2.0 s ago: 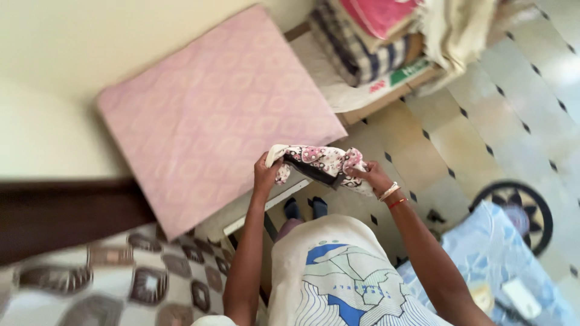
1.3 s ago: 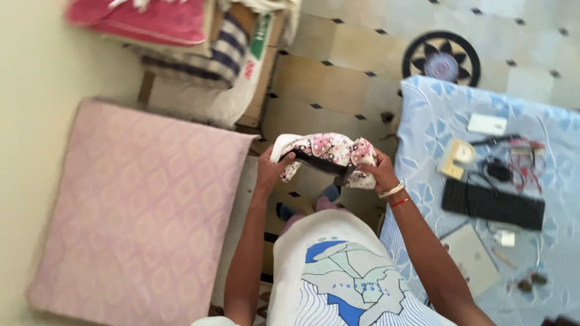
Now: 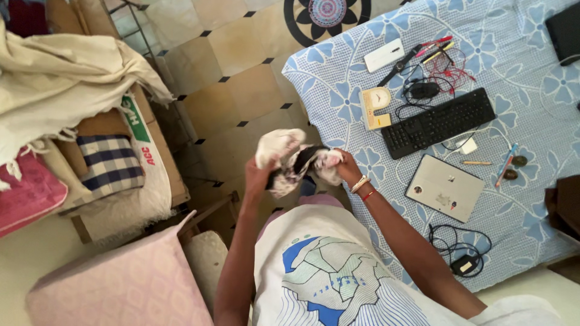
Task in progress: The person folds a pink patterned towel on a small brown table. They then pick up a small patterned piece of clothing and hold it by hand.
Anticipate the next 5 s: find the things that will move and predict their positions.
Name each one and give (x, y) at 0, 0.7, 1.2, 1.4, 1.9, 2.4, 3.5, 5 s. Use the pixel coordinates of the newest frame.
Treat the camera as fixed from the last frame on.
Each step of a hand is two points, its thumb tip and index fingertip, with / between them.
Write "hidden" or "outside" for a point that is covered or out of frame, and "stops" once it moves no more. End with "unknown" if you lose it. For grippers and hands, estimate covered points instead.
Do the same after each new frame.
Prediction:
small white and black floral cloth: (296, 163) (264, 207) (139, 264) outside (87, 322) (8, 193) outside outside
left hand: (274, 157)/(276, 155) (258, 252)/(252, 233) (127, 313)/(108, 311) outside outside outside outside outside
right hand: (331, 161)/(327, 159) (285, 203)/(277, 196) (151, 270)/(141, 261) outside (105, 302)/(84, 314) (44, 206)/outside outside outside

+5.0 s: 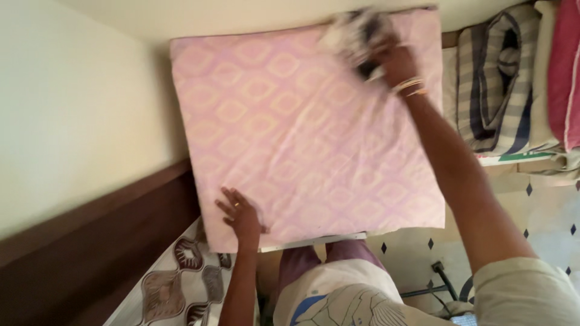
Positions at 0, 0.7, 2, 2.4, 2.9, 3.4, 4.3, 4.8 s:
small white and black floral cloth: (361, 41) (462, 62) (323, 166) (206, 204) (203, 215) (196, 223) (211, 218) (209, 220)
left hand: (270, 226)/(230, 188) (261, 223)/(222, 185) (312, 164)/(303, 150) (205, 188)/(194, 190) (194, 207)/(191, 207) (195, 211)/(186, 211) (201, 202)/(199, 200) (204, 202)/(198, 203)
right hand: (384, 61)/(373, 55) (458, 101)/(450, 74) (335, 214)/(336, 190) (444, 189)/(455, 178) (432, 216)/(433, 215) (457, 213)/(443, 216) (442, 211)/(440, 210) (440, 213)/(440, 215)

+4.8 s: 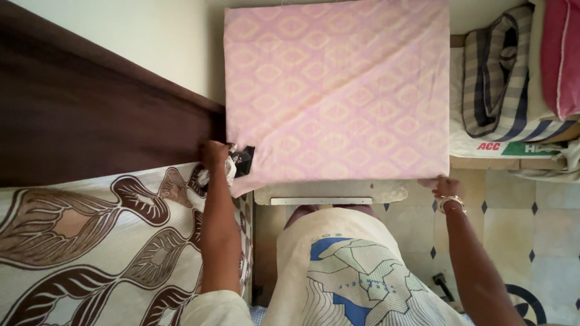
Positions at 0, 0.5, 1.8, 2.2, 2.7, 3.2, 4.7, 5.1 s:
small white and black floral cloth: (230, 163) (232, 137) (224, 37) (228, 41) (285, 39) (348, 98) outside outside
pink patterned towel: (335, 95) (330, 84) (330, 84) (330, 84) (330, 84) (330, 84) (330, 84) hidden
left hand: (229, 145)/(224, 146) (239, 112)/(223, 114) (230, 35)/(231, 29) (232, 37)/(229, 30) (292, 50)/(288, 37) (344, 113)/(353, 103) outside outside
right hand: (438, 171)/(437, 177) (401, 155)/(411, 140) (336, 135)/(331, 110) (337, 134)/(331, 110) (335, 136)/(330, 111) (340, 164)/(355, 141) outside outside

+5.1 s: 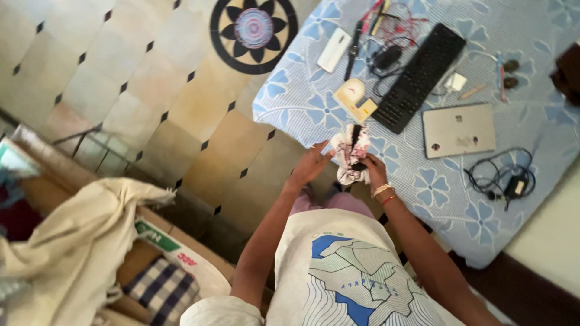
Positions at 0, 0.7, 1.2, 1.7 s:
small white and black floral cloth: (351, 154) (343, 188) (357, 198) (381, 192)
left hand: (333, 154)/(326, 141) (341, 192)/(337, 184) (350, 202)/(346, 204) (380, 190)/(378, 190)
right hand: (361, 159)/(357, 156) (346, 213)/(349, 185) (372, 214)/(374, 206) (400, 193)/(396, 190)

